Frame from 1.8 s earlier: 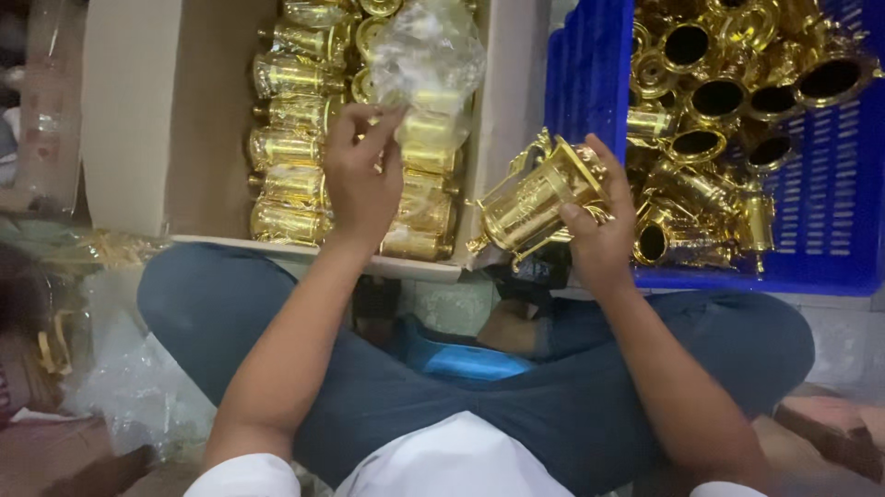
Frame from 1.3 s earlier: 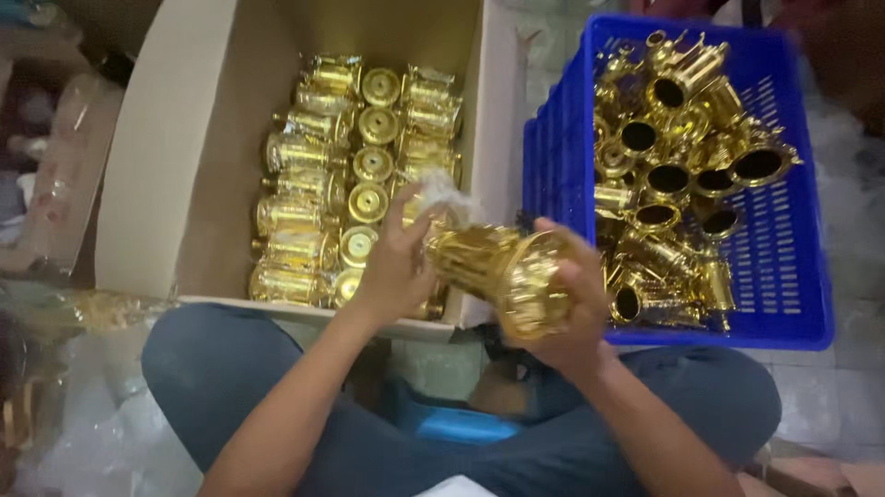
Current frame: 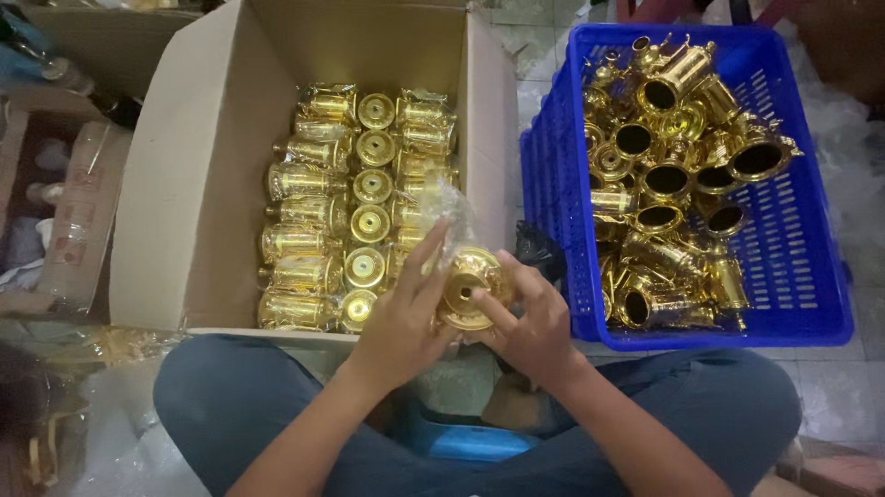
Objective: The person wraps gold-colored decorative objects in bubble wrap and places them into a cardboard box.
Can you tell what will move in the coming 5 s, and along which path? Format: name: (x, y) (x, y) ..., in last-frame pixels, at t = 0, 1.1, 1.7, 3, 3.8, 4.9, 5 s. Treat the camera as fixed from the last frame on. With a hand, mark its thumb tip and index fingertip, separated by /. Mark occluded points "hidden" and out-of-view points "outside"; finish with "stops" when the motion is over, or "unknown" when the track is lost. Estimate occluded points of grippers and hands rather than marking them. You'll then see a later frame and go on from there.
gold trophy cup: (470, 287) (475, 265) (504, 256) (516, 255) (487, 262) (469, 295) (465, 291)
clear plastic bag: (445, 228) (464, 238) (540, 263) (539, 264) (526, 270) (517, 299) (514, 296)
left hand: (459, 307)/(463, 260) (492, 327)/(498, 309) (493, 317)/(459, 264) (475, 316)/(505, 304) (436, 308)/(452, 320) (481, 297)/(458, 275) (478, 293)/(438, 268)
right hand: (454, 322)/(468, 285) (500, 282)/(506, 267) (518, 249)/(541, 214) (558, 238)/(548, 221) (519, 252)/(534, 227) (527, 266)/(521, 268) (507, 267)/(509, 253)

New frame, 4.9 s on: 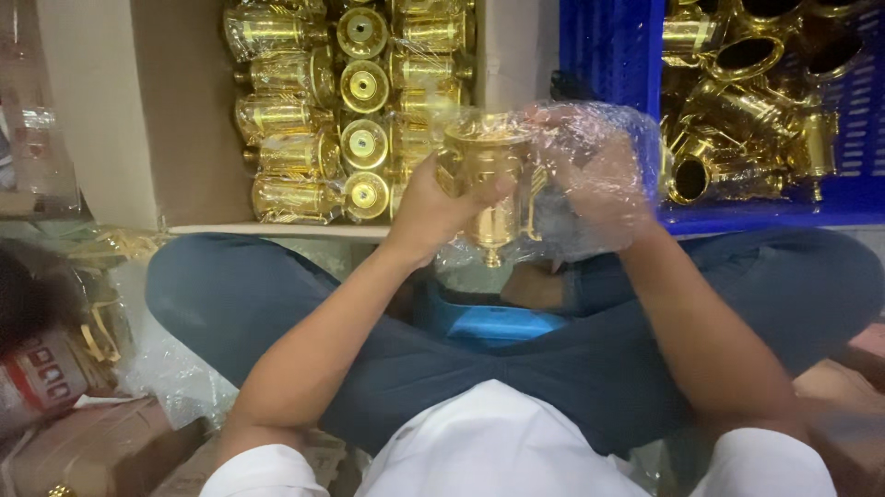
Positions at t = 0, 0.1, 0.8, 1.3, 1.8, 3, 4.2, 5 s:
gold trophy cup: (489, 177) (485, 173) (468, 117) (576, 213) (521, 215) (481, 178) (615, 342) (499, 210)
clear plastic bag: (550, 179) (547, 176) (519, 108) (585, 207) (543, 180) (482, 166) (591, 329) (504, 210)
left hand: (507, 182)/(476, 151) (502, 176)/(450, 143) (428, 119)/(419, 58) (523, 280)/(519, 123) (479, 176)/(505, 157) (382, 112)/(402, 156) (523, 294)/(500, 306) (437, 242)/(459, 209)
right hand: (565, 134)/(557, 138) (539, 137)/(541, 118) (612, 98)/(606, 101) (661, 111)/(635, 118) (648, 103)/(654, 109) (599, 151)/(569, 158) (652, 296)/(586, 333) (579, 217)/(598, 191)

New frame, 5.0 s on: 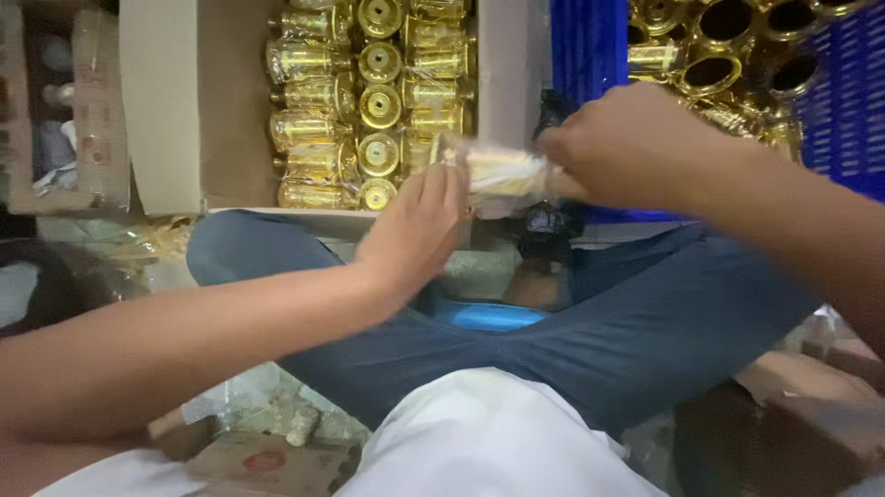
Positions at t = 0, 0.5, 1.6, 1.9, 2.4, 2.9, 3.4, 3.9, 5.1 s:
gold trophy cup: (491, 171) (468, 233) (486, 222) (490, 228) (538, 159) (549, 141) (535, 145) (530, 159) (546, 135)
clear plastic bag: (495, 171) (468, 228) (488, 221) (492, 222) (537, 152) (548, 129) (535, 133) (532, 150) (549, 133)
left hand: (439, 198)/(457, 169) (442, 217)/(423, 229) (508, 240)/(505, 253) (507, 201)/(517, 231) (533, 147)/(531, 154) (526, 123)/(525, 111) (529, 122)/(534, 115) (536, 128)/(526, 148) (541, 133)/(544, 151)
right hand: (558, 176)/(575, 156) (541, 198)/(561, 194) (499, 241)/(528, 272) (510, 183)/(531, 223) (533, 147)/(549, 108) (555, 118)/(545, 103) (562, 132)/(553, 128) (556, 123)/(543, 130) (549, 154)/(551, 114)

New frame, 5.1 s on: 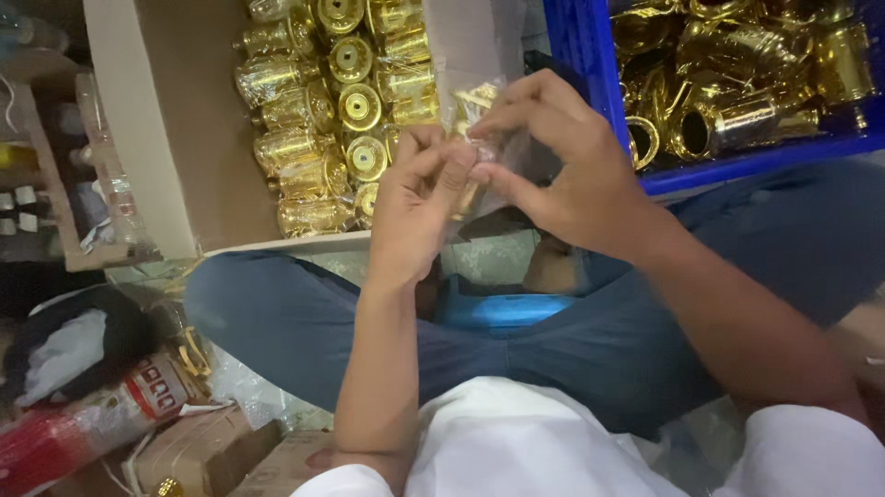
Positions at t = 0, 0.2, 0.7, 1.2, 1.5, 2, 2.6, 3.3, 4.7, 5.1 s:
gold trophy cup: (473, 152) (478, 172) (468, 162) (469, 174) (479, 170) (489, 150) (491, 138) (460, 172) (467, 352) (434, 202)
clear plastic bag: (476, 149) (479, 164) (468, 155) (468, 163) (475, 157) (484, 135) (490, 125) (462, 168) (502, 338) (431, 157)
left hand: (465, 152)/(483, 163) (466, 162)/(481, 154) (443, 156)/(449, 151) (448, 155)/(456, 140) (413, 150)/(401, 138) (396, 146)/(382, 101) (363, 146)/(351, 130) (400, 237)/(400, 174) (383, 390)/(199, 345) (259, 125)/(285, 83)
right hand: (473, 179)/(470, 129) (478, 161)/(479, 150) (488, 143)/(493, 139) (499, 145)/(476, 127) (502, 123)/(520, 105) (552, 68)/(566, 66) (610, 31)/(650, 13) (539, 108)/(543, 105) (677, 241)/(842, 236) (606, 125)/(552, 42)

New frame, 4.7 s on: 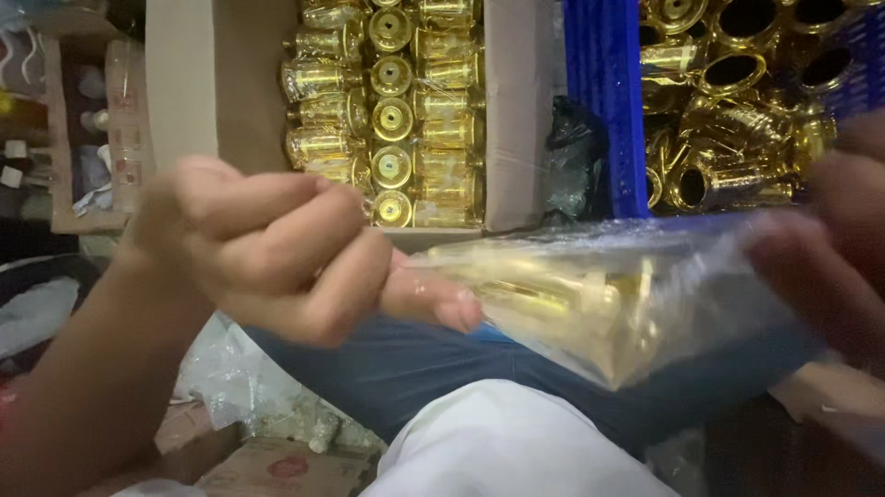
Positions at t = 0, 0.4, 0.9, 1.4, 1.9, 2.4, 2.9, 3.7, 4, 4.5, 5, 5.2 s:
gold trophy cup: (560, 301) (529, 182) (498, 207) (470, 211) (527, 183) (533, 221) (564, 157) (548, 137) (570, 149) (566, 134) (537, 176) (533, 154)
clear plastic bag: (595, 290) (536, 143) (501, 199) (485, 194) (526, 183) (540, 215) (564, 145) (550, 129) (565, 145) (564, 134) (535, 172) (535, 155)
left hand: (483, 326)/(364, 248) (402, 90)/(450, 57) (433, 203)/(421, 207) (504, 141)/(492, 182) (516, 165)/(515, 207) (543, 189)/(526, 204) (546, 115)/(550, 104) (548, 106)/(540, 107) (546, 124)/(548, 139) (547, 144)/(544, 139) (493, 151)/(490, 152) (526, 172)/(512, 173)
right hand: (737, 232)/(858, 243) (673, 143)/(651, 69) (547, 169)/(593, 188) (484, 222)/(508, 250) (527, 179)/(526, 215) (561, 157)/(569, 174) (544, 130)/(595, 88) (573, 116)/(562, 95) (569, 105)/(599, 80) (539, 145)/(556, 149) (558, 145)/(576, 147) (555, 163)/(565, 157)

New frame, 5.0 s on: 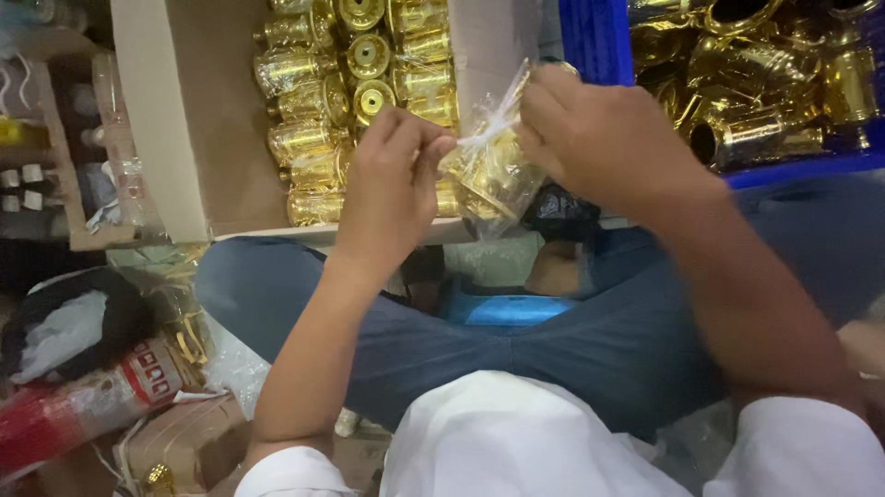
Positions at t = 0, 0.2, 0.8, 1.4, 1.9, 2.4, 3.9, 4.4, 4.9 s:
gold trophy cup: (501, 163) (492, 139) (491, 220) (476, 240) (470, 242) (457, 128) outside hidden hidden
clear plastic bag: (498, 159) (495, 140) (491, 220) (473, 241) (466, 245) (464, 130) outside hidden hidden
left hand: (445, 142)/(444, 143) (480, 164)/(469, 164) (438, 181)/(422, 201) (444, 219)/(432, 219) (434, 182)/(422, 207) (393, 78)/(380, 127) (477, 213)/(467, 188) (450, 221)/(452, 206) (448, 213)/(447, 196)
right hand: (524, 123)/(542, 124) (523, 144)/(532, 136) (501, 172)/(507, 175) (489, 201)/(509, 201) (499, 172)/(504, 196) (536, 23)/(469, 70) (314, 1)/outside unknown

